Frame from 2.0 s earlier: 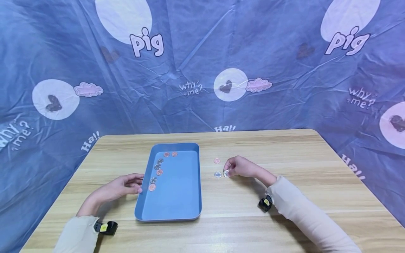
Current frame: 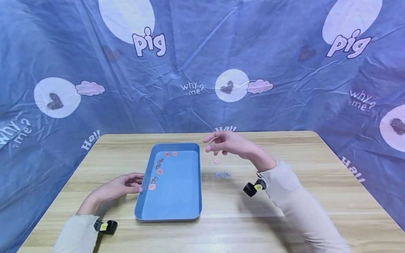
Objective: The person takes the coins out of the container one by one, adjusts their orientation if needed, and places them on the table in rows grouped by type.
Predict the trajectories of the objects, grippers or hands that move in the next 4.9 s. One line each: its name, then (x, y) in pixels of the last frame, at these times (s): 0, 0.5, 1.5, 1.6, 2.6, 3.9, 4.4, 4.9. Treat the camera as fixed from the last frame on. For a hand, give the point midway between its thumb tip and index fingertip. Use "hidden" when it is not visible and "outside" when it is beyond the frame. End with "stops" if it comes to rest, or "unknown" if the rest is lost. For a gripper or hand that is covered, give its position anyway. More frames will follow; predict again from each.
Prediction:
copper coin: (152, 187) (152, 187) (152, 187) (152, 187) (152, 187) (154, 188) (155, 185) (155, 173)
right hand: (210, 146) (179, 155) (152, 182) (152, 183) (154, 191) (156, 192) (157, 189) (158, 176)

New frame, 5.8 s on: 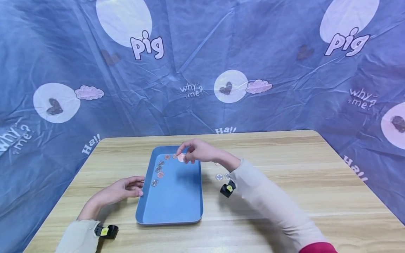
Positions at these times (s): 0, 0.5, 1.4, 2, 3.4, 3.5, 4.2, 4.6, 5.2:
copper coin: (182, 157) (207, 156) (226, 161) stops
right hand: (185, 158) (211, 157) (230, 164) (229, 165) (233, 143) (233, 139) (202, 137) (179, 142) (159, 157)

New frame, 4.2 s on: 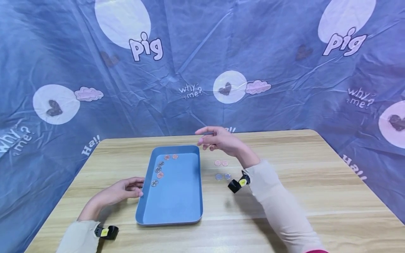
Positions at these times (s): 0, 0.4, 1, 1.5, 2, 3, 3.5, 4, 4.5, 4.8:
right hand: (202, 137) (178, 142) (159, 157) (155, 169) (154, 177) (155, 186) (156, 186) (157, 187) (156, 186) (153, 181)

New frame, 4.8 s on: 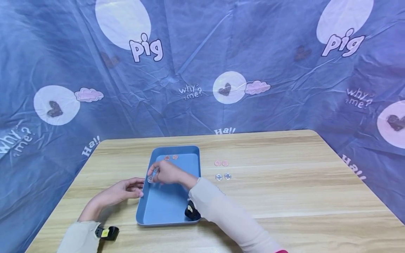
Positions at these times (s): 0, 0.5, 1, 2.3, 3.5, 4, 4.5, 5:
silver coin: (151, 179) (145, 177) (164, 175) (229, 169) (235, 174) stops
right hand: (153, 181) (146, 178) (165, 176) (232, 171) (240, 177) (241, 178) (243, 173) (244, 159)

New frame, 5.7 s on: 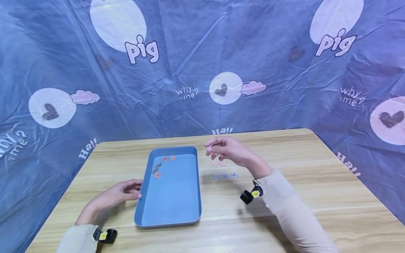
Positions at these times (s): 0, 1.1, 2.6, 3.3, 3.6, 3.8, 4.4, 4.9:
right hand: (210, 149) (157, 160) (158, 177) (159, 178) (157, 178) (157, 178) (159, 180) (158, 176)

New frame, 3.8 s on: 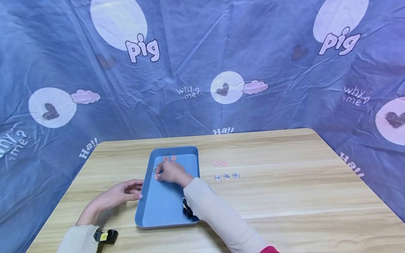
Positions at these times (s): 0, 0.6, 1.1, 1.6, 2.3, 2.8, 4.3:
copper coin: (157, 176) (158, 178) (157, 173) (153, 167) (166, 160) (189, 149) (236, 155)
right hand: (158, 178) (160, 180) (159, 176) (154, 167) (169, 160) (193, 150) (241, 157)

